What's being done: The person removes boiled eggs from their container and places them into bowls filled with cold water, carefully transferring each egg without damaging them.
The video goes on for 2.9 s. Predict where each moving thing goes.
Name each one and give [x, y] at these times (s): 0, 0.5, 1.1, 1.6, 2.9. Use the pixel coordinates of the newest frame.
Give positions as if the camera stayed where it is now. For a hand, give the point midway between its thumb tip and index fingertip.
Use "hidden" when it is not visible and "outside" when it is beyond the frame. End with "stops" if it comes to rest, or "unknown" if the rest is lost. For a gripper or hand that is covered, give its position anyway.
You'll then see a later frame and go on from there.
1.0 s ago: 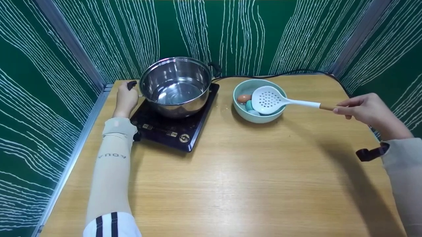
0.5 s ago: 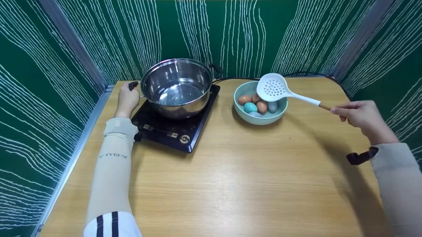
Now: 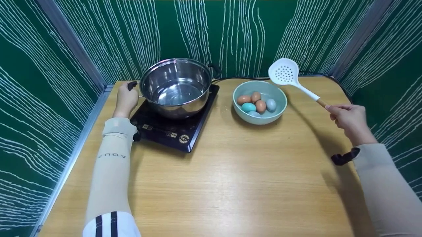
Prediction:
white slotted spoon with wooden handle: [299, 86] [301, 94] [303, 100] stops
right hand: [333, 105] [326, 113] [326, 116] [324, 121] [322, 106]

